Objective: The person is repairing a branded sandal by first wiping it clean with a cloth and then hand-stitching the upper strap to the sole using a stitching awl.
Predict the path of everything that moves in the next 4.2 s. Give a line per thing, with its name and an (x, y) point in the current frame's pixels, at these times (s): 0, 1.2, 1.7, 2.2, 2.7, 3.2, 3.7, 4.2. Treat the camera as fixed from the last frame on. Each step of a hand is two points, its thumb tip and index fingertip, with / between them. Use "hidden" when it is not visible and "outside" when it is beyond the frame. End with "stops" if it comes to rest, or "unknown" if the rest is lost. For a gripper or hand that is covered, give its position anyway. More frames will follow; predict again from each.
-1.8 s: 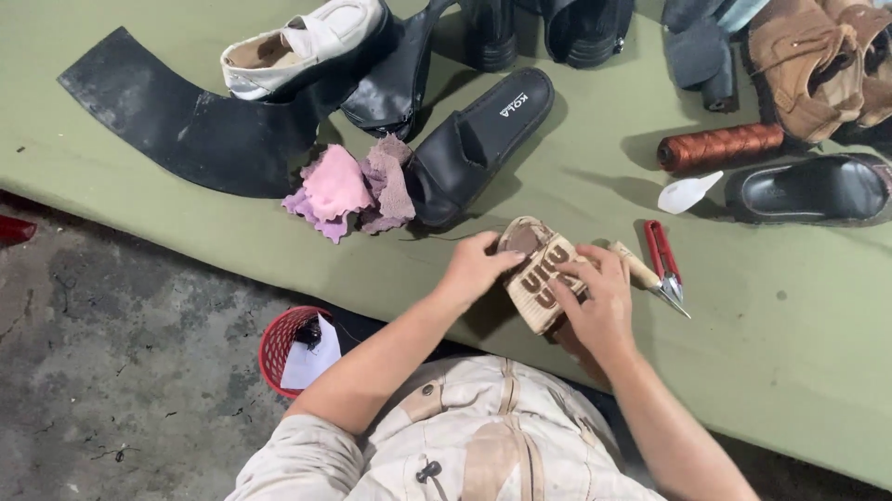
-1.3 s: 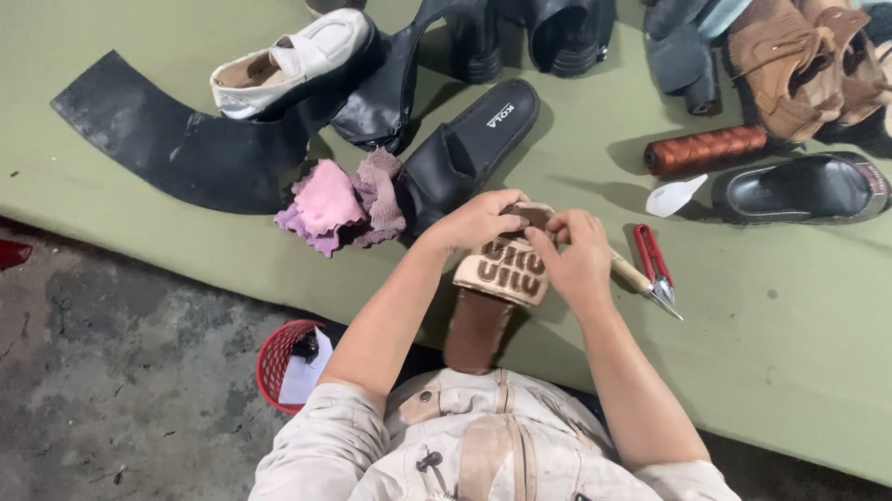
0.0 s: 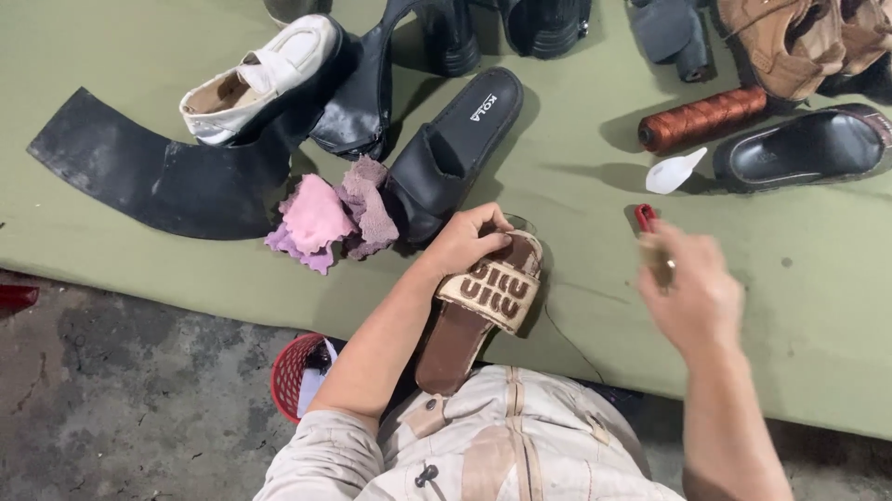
wooden-handled stitching awl: (658, 259) (558, 276) (550, 285) (550, 282) (533, 284) (531, 289) (531, 300) (537, 297)
left hand: (508, 238)/(509, 229) (503, 229)/(506, 225) (499, 223)/(500, 223) (500, 229)/(494, 234) (497, 227)/(497, 226) (492, 225)/(489, 234) (486, 243)/(493, 244) (494, 244)/(488, 250)
right hand: (647, 266)/(656, 232) (567, 300)/(572, 281) (557, 310)/(565, 294) (560, 308)/(555, 284) (544, 306)/(545, 290) (533, 311)/(538, 280) (534, 322)/(540, 292) (539, 320)/(546, 291)

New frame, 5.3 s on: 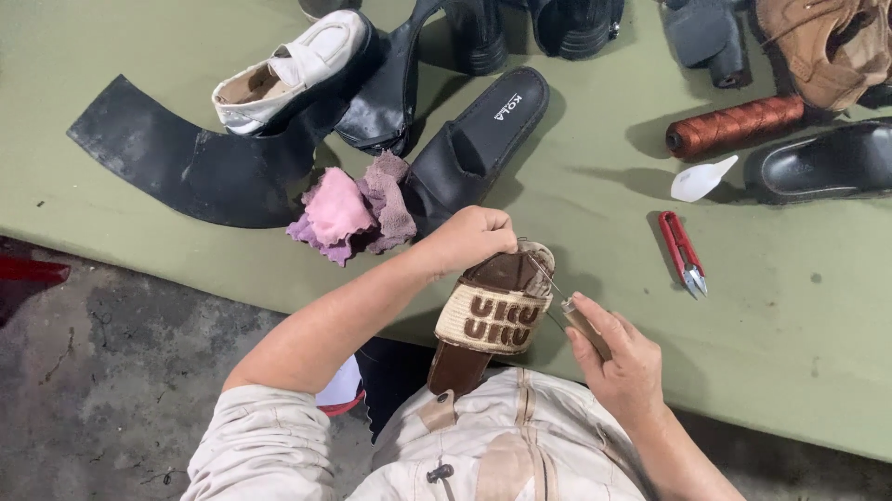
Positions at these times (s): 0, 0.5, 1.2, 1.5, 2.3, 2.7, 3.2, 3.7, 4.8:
wooden-handled stitching awl: (573, 312) (572, 306) (567, 298) (563, 295) (546, 328) (568, 342) (551, 327) (536, 313) (527, 299)
left hand: (513, 246)/(492, 246) (516, 239)/(506, 251) (516, 235)/(515, 239) (515, 234)/(509, 238) (497, 275)/(484, 271) (504, 284)/(493, 298) (505, 278)/(489, 289) (499, 266)/(485, 280) (484, 257)/(479, 262)
right hand: (574, 331)/(579, 301) (574, 325)/(577, 295) (565, 318)/(569, 289) (561, 316)/(567, 284) (547, 354)/(561, 322) (572, 354)/(582, 332) (558, 335)/(553, 337) (535, 325)/(550, 303) (533, 306)/(533, 294)

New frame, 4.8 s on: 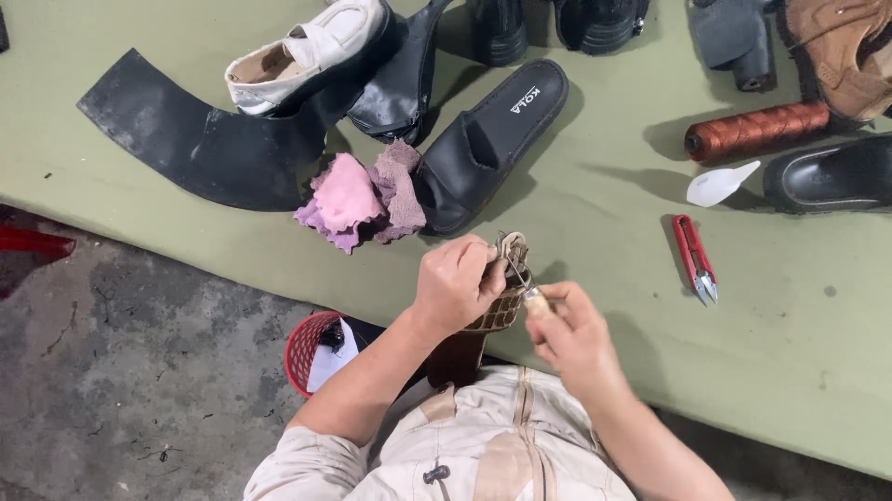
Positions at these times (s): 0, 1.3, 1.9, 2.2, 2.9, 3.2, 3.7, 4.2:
wooden-handled stitching awl: (534, 299) (527, 292) (529, 296) (546, 303) (553, 308) (550, 306) stops
left hand: (493, 254)/(487, 259) (491, 250)/(486, 257) (495, 258)/(486, 264) (506, 259)/(500, 247) (514, 237)/(512, 236) (510, 252)/(498, 261) (514, 248)/(500, 247) (513, 266)/(497, 270)
right hand: (539, 307)/(539, 294) (528, 306)/(531, 289) (544, 299)/(528, 299) (533, 326)/(538, 305) (542, 327)/(553, 302) stops

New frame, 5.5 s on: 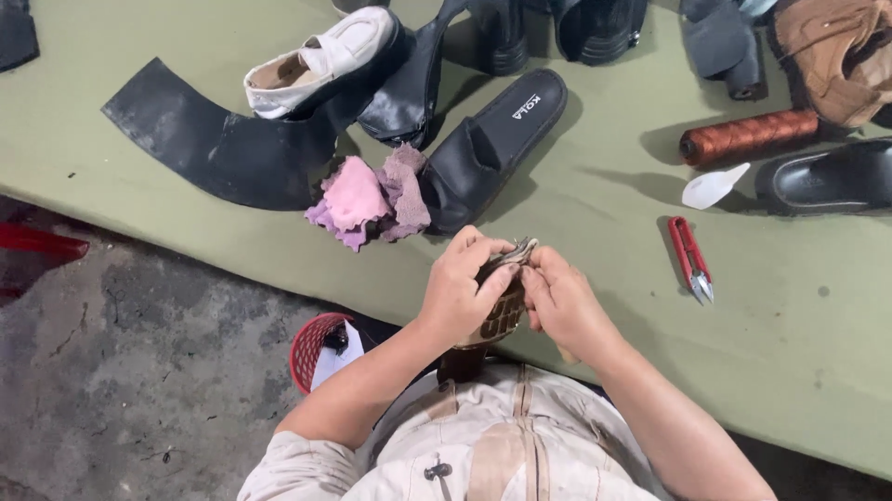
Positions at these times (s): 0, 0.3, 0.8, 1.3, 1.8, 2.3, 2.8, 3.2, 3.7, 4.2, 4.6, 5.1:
brown slide sandal with woven logo strap: (491, 312) (481, 312) (469, 305) (468, 300) (473, 307) (472, 311) stops
wooden-handled stitching awl: (548, 315) (532, 319) (524, 310) (518, 308) (526, 300) (520, 304) (536, 302) stops
left hand: (510, 264)/(512, 250) (492, 262)/(491, 253) (470, 250)/(470, 244) (478, 256)/(475, 237) (480, 267)/(485, 256) (480, 272)/(486, 259) (483, 270)/(487, 257) (490, 257)/(497, 251) (495, 240)/(494, 242) (500, 246)/(494, 249) (496, 246)/(496, 247) (501, 246)/(501, 246)
right hand: (525, 268)/(523, 290) (509, 271)/(505, 288) (498, 272)/(483, 277) (522, 282)/(517, 261) (517, 316)/(523, 280) (528, 306)/(503, 291) (529, 321)/(531, 291) (549, 305)/(535, 280) (555, 300)/(545, 286) (554, 301)/(543, 287) (541, 313)/(540, 289) (541, 313)/(543, 288)

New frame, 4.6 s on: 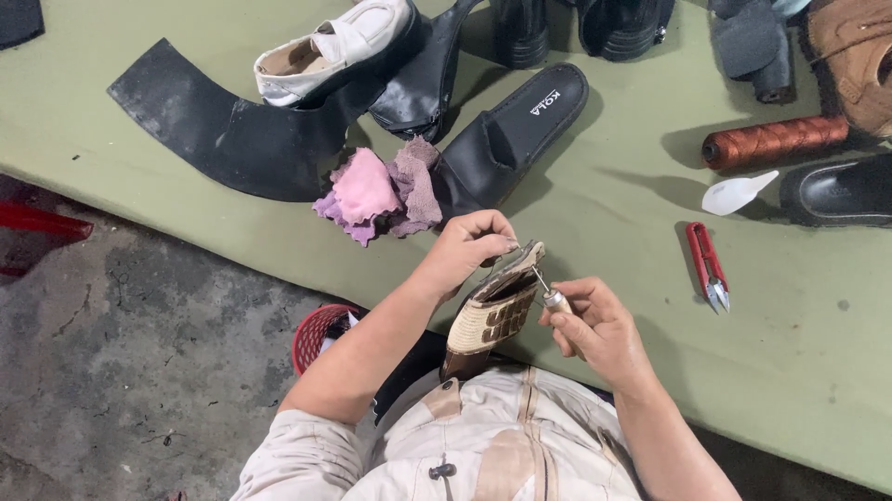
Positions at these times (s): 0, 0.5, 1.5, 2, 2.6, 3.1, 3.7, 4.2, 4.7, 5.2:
brown slide sandal with woven logo strap: (492, 313) (490, 314) (499, 314) (497, 313) (497, 308) (491, 300) (484, 300) (481, 302) (476, 291) (491, 299)
wooden-handled stitching awl: (556, 302) (555, 300) (559, 288) hidden hidden hidden (529, 267) (534, 275) (585, 348) (610, 285)
left hand: (513, 245)/(513, 245) (519, 245)/(519, 245) (530, 261)/(529, 252) (526, 258)/(531, 249) (515, 267)/(514, 245) (489, 251)/(492, 237) (484, 246)/(488, 222) (512, 251)/(525, 238) (488, 236)/(498, 229) (506, 247)/(510, 219)
right hand: (556, 315)/(556, 290) (556, 315)/(558, 289) (557, 272)/(550, 272) (547, 265)/(547, 271) (537, 255)/(538, 261) (515, 250)/(524, 252) (532, 286)/(539, 260) (530, 294)/(533, 264) (584, 349)/(569, 333) (603, 298)/(608, 270)

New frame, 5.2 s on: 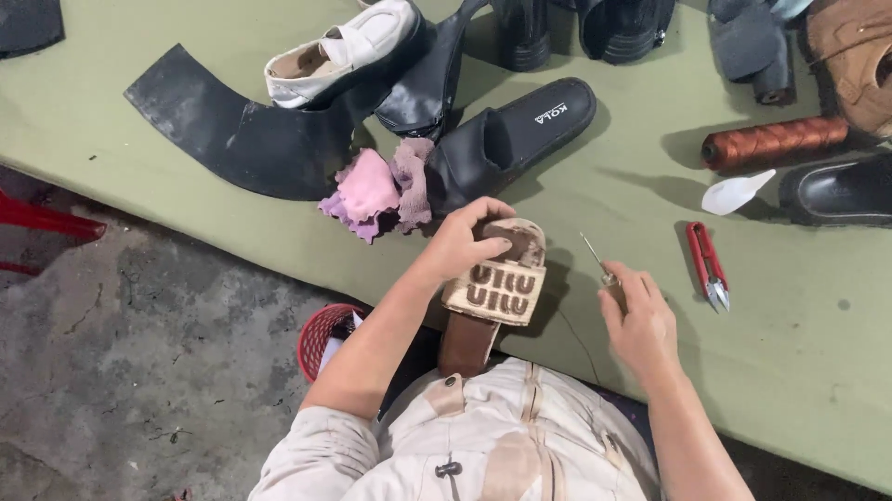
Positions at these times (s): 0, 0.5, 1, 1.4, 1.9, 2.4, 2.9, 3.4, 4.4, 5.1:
brown slide sandal with woven logo strap: (492, 295) (504, 306) (505, 308) (499, 305) (509, 335) (516, 317) (500, 301) (496, 301) (492, 305) (483, 307)
wooden-handled stitching awl: (610, 283) (570, 261) (575, 277) (584, 263) (611, 286) (605, 281) (586, 300) (563, 297) (590, 285) (528, 283)
left hand: (507, 244)/(511, 217) (536, 243)/(543, 239) (527, 239)/(534, 239) (519, 226)/(537, 232) (538, 284)/(536, 290) (542, 302)/(540, 263) (519, 242)/(512, 231) (517, 225)/(507, 240) (515, 247)/(515, 244) (513, 256)/(515, 246)
right hand: (603, 295)/(609, 268) (551, 254)/(560, 248) (549, 260)/(555, 260) (547, 272)/(557, 241) (566, 310)/(572, 291) (564, 289)/(572, 267) (571, 311)/(587, 279) (558, 313)/(563, 286) (562, 284)/(573, 273) (509, 280)/(522, 268)

